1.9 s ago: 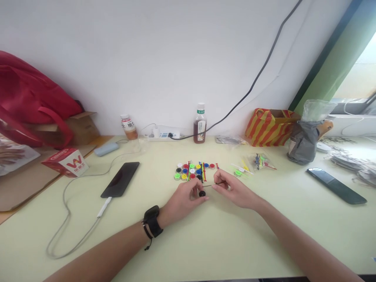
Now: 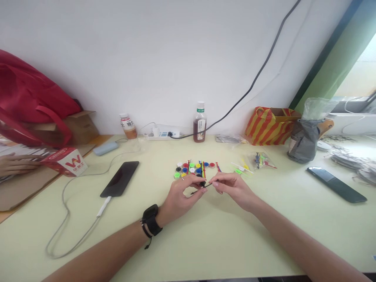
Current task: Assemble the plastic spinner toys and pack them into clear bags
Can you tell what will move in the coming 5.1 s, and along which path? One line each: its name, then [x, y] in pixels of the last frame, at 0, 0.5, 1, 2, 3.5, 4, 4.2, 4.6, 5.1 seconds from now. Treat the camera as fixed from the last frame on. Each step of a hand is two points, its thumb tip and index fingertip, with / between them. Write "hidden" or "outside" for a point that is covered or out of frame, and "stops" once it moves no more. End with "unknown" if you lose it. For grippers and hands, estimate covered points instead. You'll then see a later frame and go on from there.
black spinner base disc: [203, 184] [204, 186] [204, 191] [205, 182] [206, 184] [207, 185] [210, 183] [256, 147] [239, 182]
black spinner arrow: [201, 189] [202, 189] [207, 190] [208, 189] [206, 187] [207, 186] [212, 182] [256, 145] [237, 178]
left hand: [206, 191]/[207, 181] [205, 192]/[208, 184] [206, 197]/[206, 193] [205, 187]/[203, 182] [205, 188]/[204, 183] [206, 190]/[205, 185] [208, 192]/[208, 185] [210, 198]/[211, 192] [210, 200]/[211, 195]
right hand: [214, 184]/[209, 186] [214, 182]/[212, 183] [213, 183]/[211, 183] [221, 171]/[226, 189] [210, 189]/[210, 191] [211, 190]/[209, 191] [216, 184]/[218, 190] [254, 157]/[258, 162] [242, 181]/[244, 186]

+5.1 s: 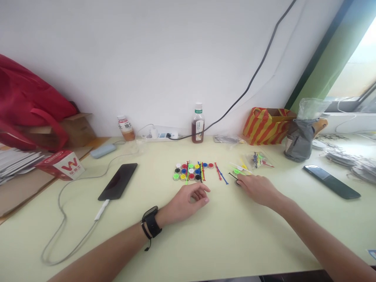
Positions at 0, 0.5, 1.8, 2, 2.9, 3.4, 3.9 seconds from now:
black spinner base disc: [238, 183] [234, 172] hidden hidden hidden hidden hidden
black spinner arrow: [236, 178] [233, 169] stops
red spinner base disc: [210, 165] [210, 165] [210, 165] [211, 165] [212, 180] [202, 190] [202, 190]
red spinner arrow: [218, 172] [218, 172] [225, 174] [224, 173] [223, 179] [215, 188] [216, 185]
left hand: [210, 201]/[211, 196] [211, 201]/[211, 199] [209, 201]/[211, 196] [209, 201]/[210, 197] [207, 197]/[208, 189] [208, 195]/[204, 193] [209, 196]/[206, 194]
right hand: [240, 181]/[242, 186] [236, 172]/[238, 174] [224, 177]/[219, 177] [225, 178]/[219, 179] [228, 183]/[225, 188] [219, 191]/[216, 190] [221, 176]/[218, 185]

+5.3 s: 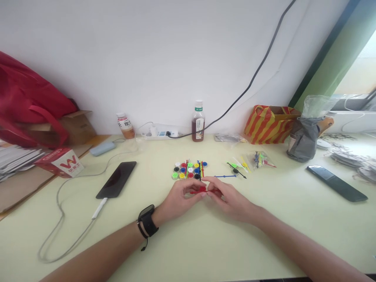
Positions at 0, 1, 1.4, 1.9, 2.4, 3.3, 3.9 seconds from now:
red spinner base disc: [203, 189] [203, 194] [204, 189] [204, 192] [272, 147] hidden hidden
red spinner arrow: [204, 188] [203, 195] [202, 190] [202, 190] [273, 146] [244, 174] hidden
left hand: [207, 194]/[209, 190] [207, 198]/[208, 198] [207, 193]/[206, 188] [207, 196]/[203, 185] [206, 201]/[209, 188] [206, 202]/[210, 193] [206, 202]/[210, 195]
right hand: [211, 195]/[201, 183] [213, 191]/[206, 183] [212, 192]/[209, 195] [214, 196]/[207, 199] [271, 157]/[267, 154] [246, 173]/[243, 177] [229, 177]/[229, 183]

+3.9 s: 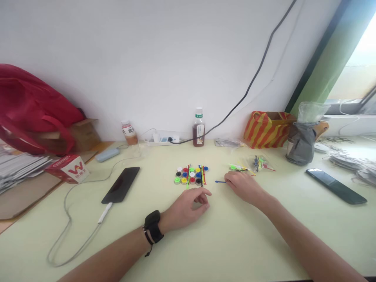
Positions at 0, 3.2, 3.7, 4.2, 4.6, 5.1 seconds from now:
blue spinner base disc: [206, 168] [212, 168] [209, 188] [207, 189] [210, 197] [204, 189]
blue spinner arrow: [223, 182] [219, 172] [219, 188] [220, 178] [221, 170] [209, 176]
right hand: [229, 180]/[229, 186] [221, 178]/[221, 182] [216, 195]/[230, 198] [223, 179]/[230, 184] [222, 174]/[221, 177] [219, 180]/[218, 184]

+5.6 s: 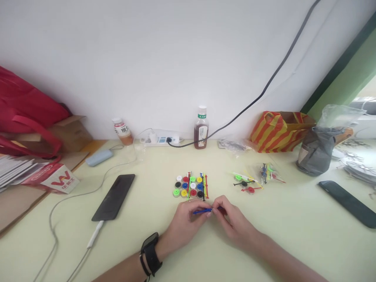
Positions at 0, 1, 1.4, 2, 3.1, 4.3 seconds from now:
blue spinner base disc: [203, 211] [207, 213] [210, 210] [211, 210] [212, 210] [230, 198]
blue spinner arrow: [203, 211] [207, 213] [211, 207] [211, 211] [213, 212] [228, 194]
left hand: [213, 215]/[216, 210] [212, 215]/[211, 214] [216, 218]/[217, 209] [212, 216]/[211, 206] [212, 221]/[209, 209] [215, 221]/[213, 221]
right hand: [216, 211]/[216, 214] [214, 211]/[211, 205] [216, 209]/[214, 206] [219, 208]/[212, 198] [215, 223]/[216, 217] [233, 196]/[233, 198]

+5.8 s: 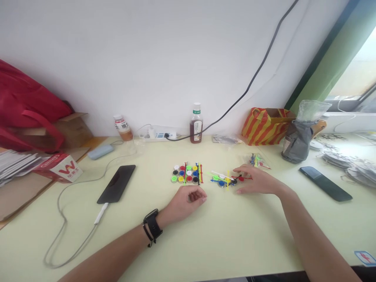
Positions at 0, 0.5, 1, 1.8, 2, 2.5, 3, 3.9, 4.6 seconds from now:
red spinner base disc: [241, 179] [237, 179] [233, 179] stops
red spinner arrow: [241, 177] [229, 177] [233, 178] stops
clear plastic bag: hidden hidden [233, 143] [192, 174] [192, 177] [193, 165] [196, 167] [196, 146] [202, 151]
left hand: [207, 200]/[206, 202] [207, 204]/[209, 207] [205, 158]/[208, 154] [194, 153]/[199, 147] [195, 163]/[196, 158] [194, 149]/[192, 154] [193, 145]/[191, 152] [181, 133]/[183, 137] [190, 136]/[198, 141]
right hand: [237, 190]/[233, 172] [228, 182]/[226, 168] [231, 144]/[231, 145] [203, 164]/[195, 154] [202, 161]/[199, 156] [200, 156]/[198, 142] [201, 160]/[200, 158] [212, 139]/[211, 141] [224, 149]/[198, 144]

